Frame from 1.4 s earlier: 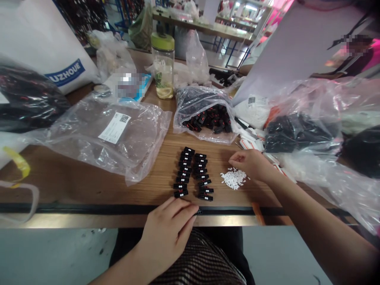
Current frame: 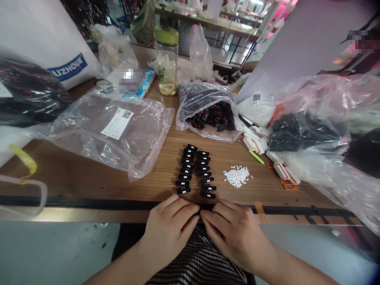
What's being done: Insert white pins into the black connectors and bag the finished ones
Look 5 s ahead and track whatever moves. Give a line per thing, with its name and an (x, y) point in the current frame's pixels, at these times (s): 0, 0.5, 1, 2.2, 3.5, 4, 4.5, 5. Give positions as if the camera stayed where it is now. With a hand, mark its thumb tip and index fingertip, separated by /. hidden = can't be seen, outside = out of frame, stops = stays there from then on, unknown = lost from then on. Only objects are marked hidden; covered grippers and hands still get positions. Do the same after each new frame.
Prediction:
black connector: (199, 212) (202, 210) (203, 209) (197, 212) (185, 197) stops
black connector: hidden hidden hidden hidden hidden (223, 127) (213, 164) (216, 215)
left hand: (196, 213)/(201, 210) (197, 214)/(202, 210) (198, 214)/(202, 210) (196, 213)/(198, 213) (180, 202)/(181, 197) (191, 195)/(195, 195) (195, 191)/(196, 174) (208, 218)/(217, 213)
right hand: (208, 222)/(200, 223) (235, 165)/(233, 170) (236, 164)/(235, 169) (206, 214)/(202, 217) (244, 167)/(243, 170) (226, 130)/(221, 124) (216, 166)/(208, 138) (240, 166)/(236, 168)

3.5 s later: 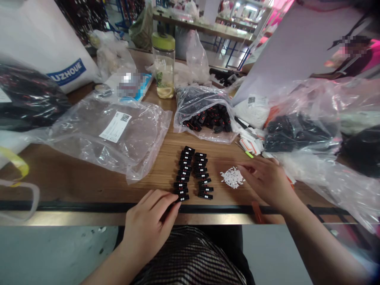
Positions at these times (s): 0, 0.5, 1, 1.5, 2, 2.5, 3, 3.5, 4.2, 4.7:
black connector: hidden (220, 129) (210, 165) (213, 215) (213, 221) (214, 218) (214, 218) (212, 216) (207, 214) (211, 215)
left hand: (177, 203)/(179, 198) (188, 196)/(192, 196) (192, 192)/(192, 175) (205, 218)/(214, 213) (208, 225)/(217, 218) (207, 223)/(216, 219) (208, 223)/(216, 217) (206, 222)/(214, 216) (206, 220)/(211, 214) (205, 219)/(211, 214)
right hand: (240, 168)/(239, 171) (223, 132)/(218, 126) (212, 167)/(204, 140) (236, 167)/(232, 169) (241, 163)/(235, 166) (243, 164)/(241, 168) (241, 164)/(239, 167) (237, 166)/(235, 169) (217, 221)/(212, 224) (243, 162)/(248, 173)

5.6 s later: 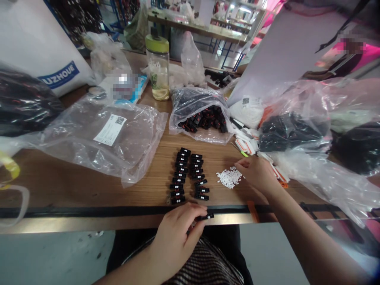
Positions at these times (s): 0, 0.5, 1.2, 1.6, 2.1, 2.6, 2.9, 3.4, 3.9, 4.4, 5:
black connector: (207, 216) (207, 217) (209, 217) (209, 217) (208, 217) (204, 217) (204, 216) (203, 216) (203, 216) (209, 211) (199, 152)
right hand: (238, 165)/(239, 171) (239, 162)/(237, 164) (241, 162)/(243, 170) (241, 161)/(238, 162) (235, 164)/(235, 168) (213, 215)/(214, 222) (213, 216)/(215, 225) (211, 218)/(209, 226) (214, 225)/(208, 226) (216, 212)/(216, 213) (213, 150)/(209, 149)

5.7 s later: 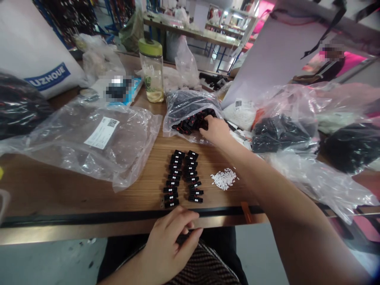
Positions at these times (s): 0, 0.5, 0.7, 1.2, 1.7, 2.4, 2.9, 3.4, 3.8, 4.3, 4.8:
black connector: (203, 125) (213, 168) (204, 223) (208, 229) (209, 229) (206, 222) (204, 222) (204, 220) (206, 221) stops
left hand: (195, 228)/(199, 219) (195, 230)/(202, 218) (203, 232)/(211, 209) (208, 232)/(218, 225) (206, 232)/(218, 226) (202, 226)/(208, 221) (201, 227)/(208, 221) (201, 225)/(207, 219) (201, 227)/(208, 221) stops
right hand: (202, 128)/(205, 119) (213, 170)/(210, 144) (210, 232)/(196, 200) (237, 167)/(234, 169) (238, 166)/(237, 171) (215, 221)/(216, 224) (213, 224)/(213, 229) (219, 227)/(211, 220) (238, 172)/(237, 177) (240, 172)/(238, 173) (243, 171)/(244, 177)

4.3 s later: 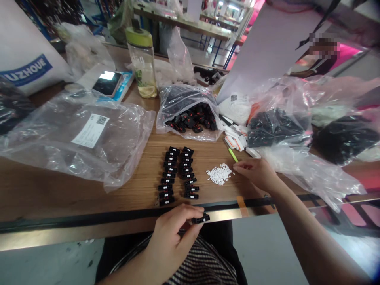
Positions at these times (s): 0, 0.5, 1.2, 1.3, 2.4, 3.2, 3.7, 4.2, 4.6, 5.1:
black connector: (201, 219) (201, 218) (201, 217) (201, 218) (199, 226) (194, 205) stops
green-handled pick tool: (233, 156) (233, 156) (233, 156) (233, 156) (233, 156) (233, 156) (233, 156) (233, 156) (231, 151) (241, 126)
left hand: (197, 223)/(204, 219) (197, 223)/(204, 218) (197, 223)/(202, 217) (197, 223)/(202, 217) (197, 230)/(200, 227) (148, 226)/(150, 221) (147, 222)/(154, 217) (165, 136)/(170, 139) (167, 145)/(176, 143) (172, 146)/(178, 145)
right hand: (235, 167)/(234, 168) (238, 166)/(239, 172) (229, 184)/(229, 188) (216, 214)/(215, 220) (213, 231)/(204, 223) (199, 207)/(197, 208) (203, 210)/(198, 208) (234, 153)/(236, 157) (238, 156)/(239, 160) (231, 135)/(230, 137)

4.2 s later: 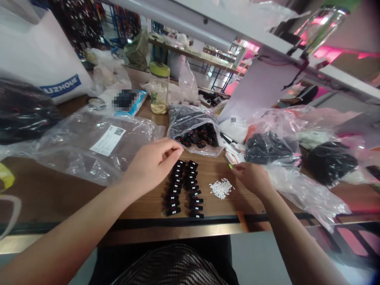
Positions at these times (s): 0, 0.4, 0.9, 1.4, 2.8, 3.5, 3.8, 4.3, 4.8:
green-handled pick tool: (231, 167) (232, 167) (242, 148) (244, 141) (205, 153) (201, 142) (199, 142) (199, 142) (196, 144)
left hand: (180, 151)/(182, 154) (176, 157)/(183, 157) stops
right hand: (234, 169)/(235, 173) (237, 172)/(238, 175) (232, 153)/(231, 154) (229, 141)/(226, 147) (199, 154)/(197, 157) (198, 143)/(197, 151) (196, 144)/(195, 153) (197, 144)/(195, 153) (192, 147)/(191, 155)

